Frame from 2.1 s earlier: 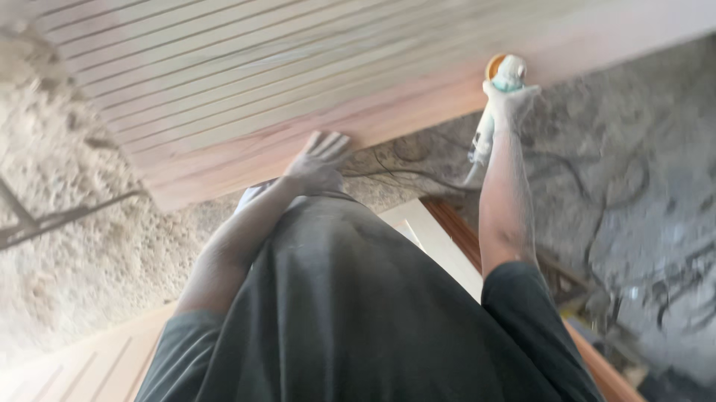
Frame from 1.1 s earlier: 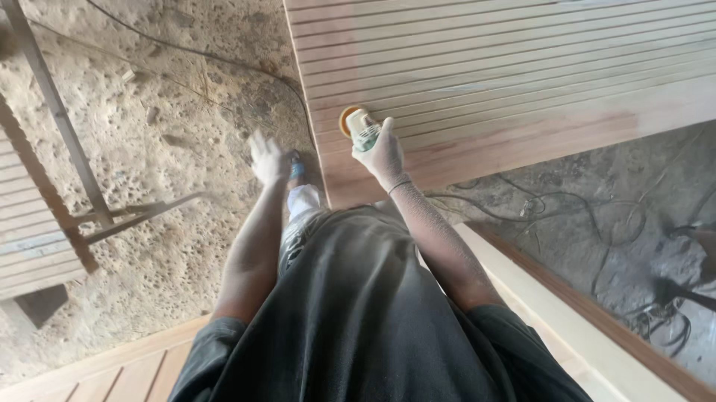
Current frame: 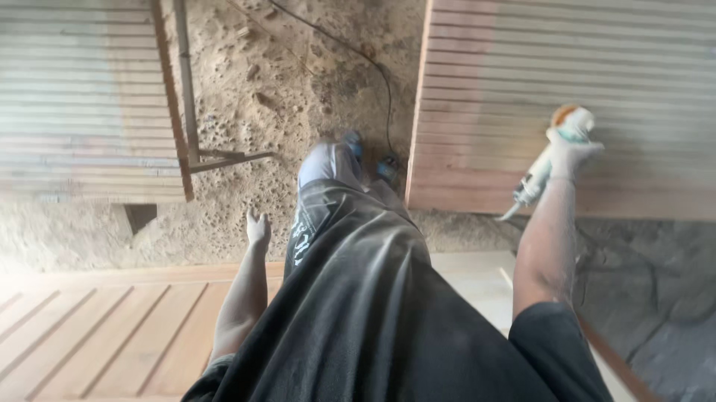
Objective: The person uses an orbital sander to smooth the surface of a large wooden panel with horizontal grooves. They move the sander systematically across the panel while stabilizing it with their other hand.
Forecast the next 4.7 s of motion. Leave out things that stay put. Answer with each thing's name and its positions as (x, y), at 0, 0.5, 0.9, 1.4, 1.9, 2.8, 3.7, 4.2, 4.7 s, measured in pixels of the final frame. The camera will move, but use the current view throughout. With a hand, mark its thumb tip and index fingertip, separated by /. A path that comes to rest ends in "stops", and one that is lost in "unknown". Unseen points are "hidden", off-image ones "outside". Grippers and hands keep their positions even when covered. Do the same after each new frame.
white electric sander with orange disc: (565, 140) (496, 167) (557, 208) (640, 210) (677, 216) (559, 199) (685, 208) (544, 184) (605, 174)
left hand: (265, 210)/(251, 201) (323, 138)/(314, 122) (442, 133)/(455, 98) (506, 214)/(529, 196) (517, 180)/(535, 154) (567, 103)/(575, 51) (518, 116)/(549, 34) stops
right hand: (546, 131)/(595, 142) (482, 167)/(527, 165) (531, 214)/(578, 216) (616, 210)/(670, 212) (670, 204)/(704, 218) (538, 205)/(582, 200) (672, 197)/(708, 204) (528, 191)/(569, 183) (581, 182)/(624, 173)

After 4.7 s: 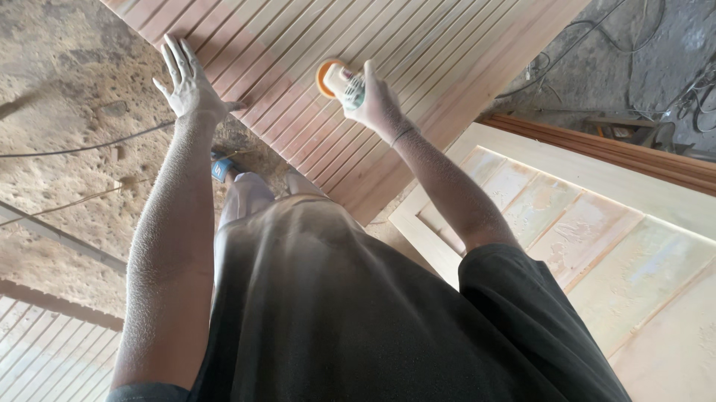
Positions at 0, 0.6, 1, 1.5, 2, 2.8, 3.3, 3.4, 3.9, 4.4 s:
white electric sander with orange disc: (349, 88) (381, 65) (405, 47) (308, 120) (378, 48) (343, 85) (343, 107) (356, 95) (412, 27) (318, 105)
left hand: (244, 110)/(178, 37) (245, 111)/(178, 36) (246, 110)/(178, 34) (246, 105)/(179, 28) (245, 106)/(177, 29) (251, 101)/(179, 16) (262, 103)/(197, 28) (258, 107)/(193, 35) (269, 110)/(198, 39) (249, 74)/(203, 33)
right hand: (343, 110)/(359, 75) (370, 83)/(394, 55) (381, 60)/(413, 33) (310, 138)/(324, 101) (362, 70)/(394, 32) (334, 104)/(358, 76) (336, 138)/(358, 96) (350, 122)/(376, 79) (391, 41)/(415, 16) (314, 122)/(332, 88)

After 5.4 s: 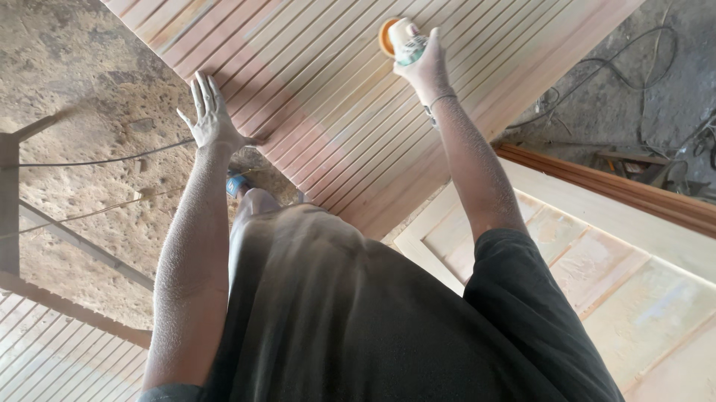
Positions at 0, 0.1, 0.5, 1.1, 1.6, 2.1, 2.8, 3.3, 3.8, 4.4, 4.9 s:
white electric sander with orange disc: (409, 48) (420, 47) (393, 52) (317, 144) (385, 103) (450, 55) (378, 120) (370, 135) (438, 91) (372, 137) (402, 114)
left hand: (262, 148)/(206, 77) (258, 146)/(205, 77) (263, 135)/(208, 75) (211, 226)/(188, 223) (220, 193)/(190, 180) (334, 181)/(336, 150) (304, 134)/(292, 104) (286, 126)/(268, 91) (290, 132)/(273, 92) (295, 125)/(279, 81) (287, 145)/(268, 101)
right hand: (393, 70)/(433, 32) (405, 56)/(444, 26) (376, 64)/(418, 36) (310, 159)/(331, 128) (371, 123)/(404, 80) (434, 63)/(473, 34) (364, 137)/(397, 106) (360, 151)/(382, 126) (421, 107)/(457, 79) (363, 157)/(392, 129) (391, 138)/(425, 104)

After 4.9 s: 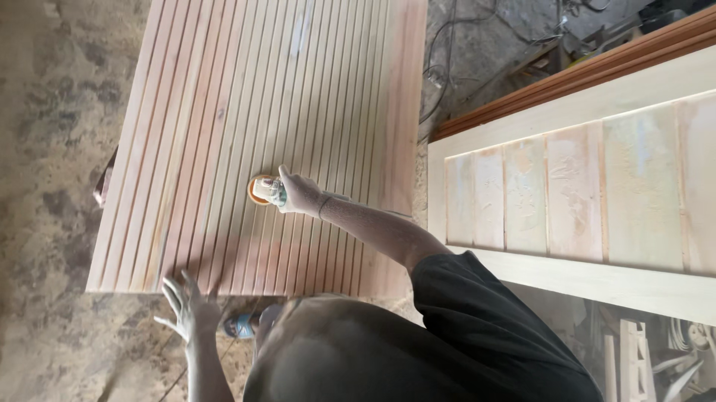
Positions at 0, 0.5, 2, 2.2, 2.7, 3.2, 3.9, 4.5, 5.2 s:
white electric sander with orange disc: (273, 191) (273, 162) (245, 157) (245, 142) (232, 186) (244, 222) (258, 115) (234, 223) (247, 172)
left hand: (217, 283)/(181, 269) (217, 288)/(181, 273) (230, 313)/(232, 311) (236, 310)/(240, 307) (239, 341)/(242, 335) (250, 322)/(226, 318) (291, 262)/(275, 240) (202, 284)/(175, 288) (261, 254)/(232, 240)
right hand: (283, 211)/(281, 171) (275, 185)/(290, 145) (253, 181)/(257, 137) (242, 167)/(256, 134) (237, 200)/(237, 165) (256, 229)/(239, 194) (256, 136)/(264, 98) (243, 236)/(235, 203) (256, 189)/(244, 157)

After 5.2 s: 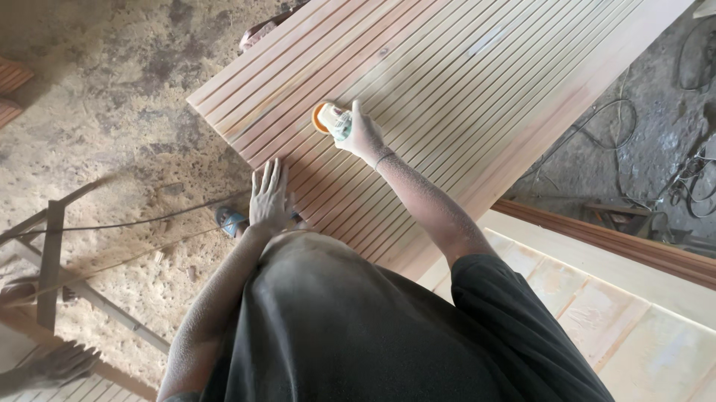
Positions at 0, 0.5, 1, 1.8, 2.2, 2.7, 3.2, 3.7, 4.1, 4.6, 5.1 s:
white electric sander with orange disc: (339, 124) (394, 91) (374, 104) (367, 138) (406, 99) (333, 138) (306, 166) (397, 88) (410, 83) (309, 144) (363, 110)
left hand: (291, 193)/(281, 163) (304, 176)/(289, 150) (278, 164)/(263, 140) (320, 212)/(314, 184) (329, 236)/(337, 212) (261, 172)/(246, 148) (267, 177)/(249, 152) (314, 192)/(312, 166) (265, 169)/(246, 153) (216, 193)/(197, 192) (264, 176)/(242, 156)
right hand: (333, 142)/(348, 112) (382, 109)/(412, 77) (360, 118)/(386, 97) (359, 155)/(375, 133) (391, 108)/(424, 85) (325, 150)/(351, 118) (306, 185)/(318, 155) (384, 104)/(405, 85) (394, 89)/(420, 76) (307, 162)/(327, 130) (356, 125)/(377, 96)

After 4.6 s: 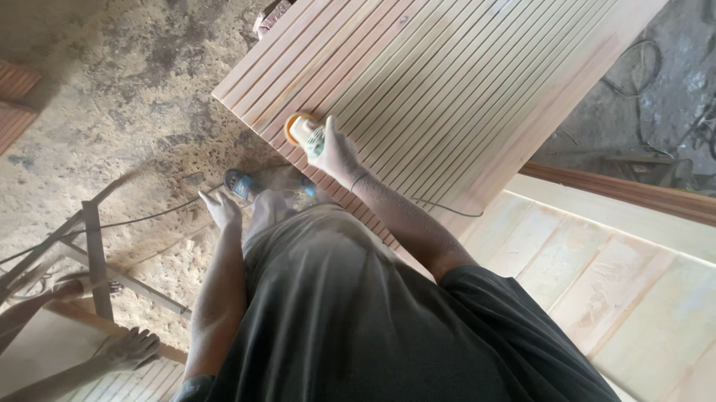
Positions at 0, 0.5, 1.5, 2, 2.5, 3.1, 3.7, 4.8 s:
white electric sander with orange disc: (311, 136) (368, 95) (399, 55) (306, 147) (334, 121) (432, 56) (312, 134) (409, 51)
left hand: (217, 190)/(197, 190) (265, 171)/(241, 151) (260, 140)/(233, 126) (233, 159)/(202, 140) (284, 180)/(269, 153) (311, 179)/(303, 152) (233, 163)/(212, 147) (315, 184)/(312, 157)
right hand: (309, 155)/(329, 120) (360, 112)/(382, 79) (384, 62)/(421, 37) (303, 165)/(318, 135) (328, 140)/(342, 114) (410, 65)/(442, 45) (306, 149)/(324, 118) (394, 63)/(429, 33)

